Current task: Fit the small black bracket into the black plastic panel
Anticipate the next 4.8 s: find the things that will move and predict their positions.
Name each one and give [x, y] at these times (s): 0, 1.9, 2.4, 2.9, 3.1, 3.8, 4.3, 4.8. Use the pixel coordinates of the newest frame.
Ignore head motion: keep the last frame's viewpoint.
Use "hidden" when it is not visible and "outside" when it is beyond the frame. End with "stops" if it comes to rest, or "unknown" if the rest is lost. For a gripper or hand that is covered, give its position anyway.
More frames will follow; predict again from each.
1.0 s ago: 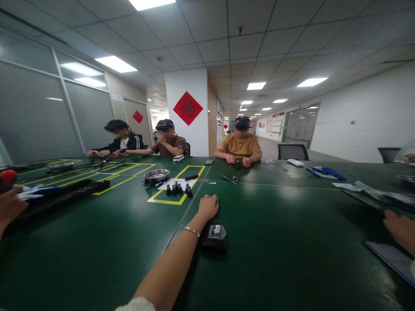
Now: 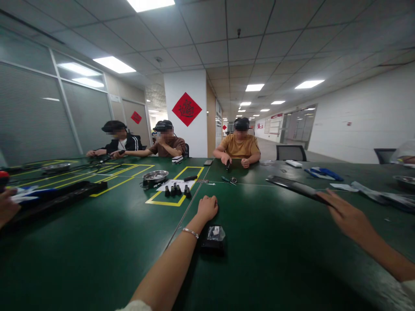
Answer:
small black bracket: [213, 241] [213, 241] [213, 241] [213, 241] [213, 241] [213, 241] [213, 245] [252, 208]

